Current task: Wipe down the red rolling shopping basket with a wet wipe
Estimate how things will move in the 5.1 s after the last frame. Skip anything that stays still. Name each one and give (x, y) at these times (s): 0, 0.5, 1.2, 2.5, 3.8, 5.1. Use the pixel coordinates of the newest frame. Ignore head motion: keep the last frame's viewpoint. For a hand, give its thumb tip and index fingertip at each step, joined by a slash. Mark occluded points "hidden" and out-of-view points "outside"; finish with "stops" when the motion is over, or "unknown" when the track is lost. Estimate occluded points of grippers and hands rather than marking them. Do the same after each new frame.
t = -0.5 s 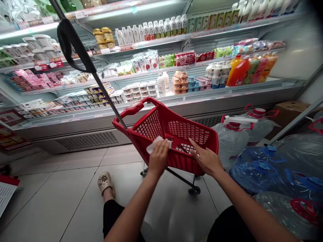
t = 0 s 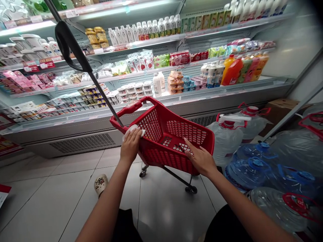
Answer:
white wet wipe: (134, 132) (174, 150) (168, 150) (181, 156) (163, 157) (173, 156)
left hand: (140, 140)/(145, 131) (180, 161)/(185, 151) (175, 159)/(180, 149) (174, 155)/(173, 143) (154, 150)/(160, 138) (160, 152)/(163, 137)
right hand: (185, 151)/(185, 139) (185, 150)/(185, 137) (184, 152)/(189, 136) (184, 154)/(180, 145) (172, 158)/(163, 148) (180, 157)/(171, 146)

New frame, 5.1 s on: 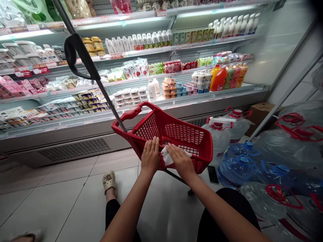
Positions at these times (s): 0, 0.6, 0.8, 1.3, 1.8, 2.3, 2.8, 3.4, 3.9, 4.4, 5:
red rolling shopping basket: (166, 139) (163, 138) (164, 136) (163, 138) (163, 137) (164, 137) (164, 136) (164, 135) (165, 135) (170, 134) (177, 130)
white wet wipe: (169, 155) (209, 164) (200, 159) (212, 159) (215, 159) (209, 158) (196, 148) (190, 151) (202, 160) (197, 161) (192, 158)
left hand: (156, 153)/(159, 138) (157, 153)/(161, 139) (165, 154)/(170, 141) (179, 156)/(184, 143) (176, 155)/(182, 143) (178, 156)/(183, 143) (181, 154)/(184, 138) (180, 155)/(182, 138) (178, 153)/(177, 136) (180, 153)/(179, 141) (174, 147)/(171, 135)
right hand: (175, 156)/(167, 146) (218, 168)/(205, 157) (208, 164)/(197, 151) (221, 166)/(210, 152) (227, 172)/(211, 158) (205, 167)/(209, 151) (198, 159)/(191, 142) (190, 157)/(184, 143) (212, 163)/(199, 152) (206, 167)/(194, 159) (198, 165)/(187, 155)

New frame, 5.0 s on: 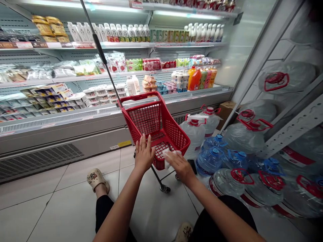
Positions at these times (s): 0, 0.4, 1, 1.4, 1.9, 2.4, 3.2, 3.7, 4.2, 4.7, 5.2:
red rolling shopping basket: (156, 130) (156, 130) (152, 133) (149, 134) (149, 135) (149, 137) (148, 139) stops
white wet wipe: (170, 157) (167, 156) (176, 152) (160, 158) (161, 158) (166, 143) (154, 163) (162, 140) (168, 132) (163, 141) (165, 138)
left hand: (153, 147)/(150, 136) (154, 148)/(151, 137) (144, 146)/(143, 137) (153, 154)/(150, 143) (150, 158)/(151, 145) (145, 162)/(150, 148) (134, 160)/(137, 145) (148, 162)/(141, 145) (137, 163)/(134, 145) (144, 159)/(151, 146) (152, 167)/(153, 150)
right hand: (176, 163)/(164, 155) (174, 165)/(163, 155) (184, 159)/(172, 150) (168, 163)/(156, 158) (169, 167)/(159, 163) (174, 150)/(163, 145) (160, 169)/(148, 167) (165, 141)/(157, 138) (171, 137)/(161, 133) (172, 146)/(160, 142) (175, 142)/(163, 137)

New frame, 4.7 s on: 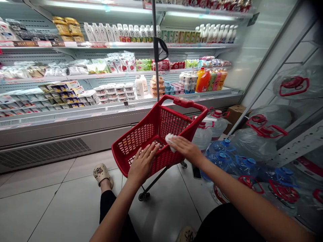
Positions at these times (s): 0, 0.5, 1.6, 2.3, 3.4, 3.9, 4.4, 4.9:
white wet wipe: (171, 141) (173, 137) (170, 139) (194, 124) (179, 135) (169, 141) (151, 158) (179, 137)
left hand: (152, 157)/(159, 145) (160, 166)/(161, 148) (167, 164)/(163, 145) (173, 163)/(167, 142) (158, 169)/(150, 146) (157, 169)/(147, 147) stops
right hand: (179, 146)/(169, 141) (183, 142)/(172, 136) (177, 149)/(167, 141) (194, 137)/(194, 122) (185, 145)/(174, 136) (180, 151)/(166, 147) (160, 172)/(145, 166) (187, 148)/(176, 136)

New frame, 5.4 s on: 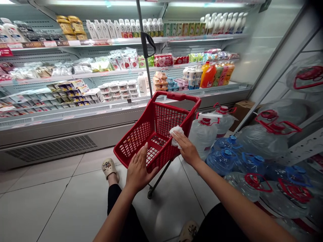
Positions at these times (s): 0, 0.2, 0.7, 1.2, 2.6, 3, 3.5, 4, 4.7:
red rolling shopping basket: (156, 134) (155, 134) (153, 136) (154, 135) (158, 132) (159, 131) (160, 129) stops
white wet wipe: (176, 134) (159, 148) (178, 124) (169, 140) (170, 162) (177, 159) (180, 153) (165, 158) (174, 154)
left hand: (157, 166)/(147, 145) (156, 166)/(146, 145) (156, 160)/(144, 143) (163, 172)/(152, 147) (165, 164)/(159, 144) (157, 162)/(158, 145) (153, 160)/(154, 144) (154, 156)/(156, 143) (161, 159)/(163, 144)
right hand: (182, 147)/(170, 135) (170, 163)/(155, 154) (184, 135)/(173, 122) (173, 145)/(163, 143) (176, 169)/(167, 163) (185, 167)/(173, 157) (187, 162)/(175, 152) (166, 164)/(156, 153) (174, 161)/(163, 149)

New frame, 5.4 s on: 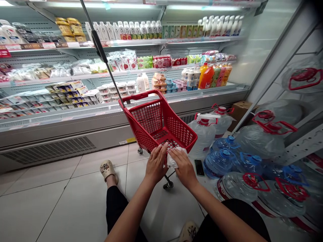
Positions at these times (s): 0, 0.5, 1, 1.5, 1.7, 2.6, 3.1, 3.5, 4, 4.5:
red rolling shopping basket: (159, 128) (159, 128) (161, 126) (160, 128) (159, 129) (154, 133) (157, 134) stops
white wet wipe: (175, 157) (174, 157) (162, 145) (182, 154) (191, 151) (181, 146) (156, 140) (186, 143) (157, 139) (156, 132)
left hand: (165, 161)/(168, 145) (161, 155)/(163, 136) (162, 149)/(162, 131) (164, 151)/(166, 135) (167, 153)/(171, 137) (144, 145)/(149, 131) (150, 144)/(154, 128) (148, 146)/(154, 129) (152, 147)/(157, 130) (175, 167)/(174, 139)
right hand: (177, 162)/(169, 151) (180, 170)/(169, 155) (165, 154)/(160, 141) (190, 161)/(180, 148) (195, 158)/(188, 144) (186, 155)/(182, 141) (154, 149)/(152, 134) (189, 153)/(186, 138) (158, 151)/(153, 135) (158, 157)/(156, 136)

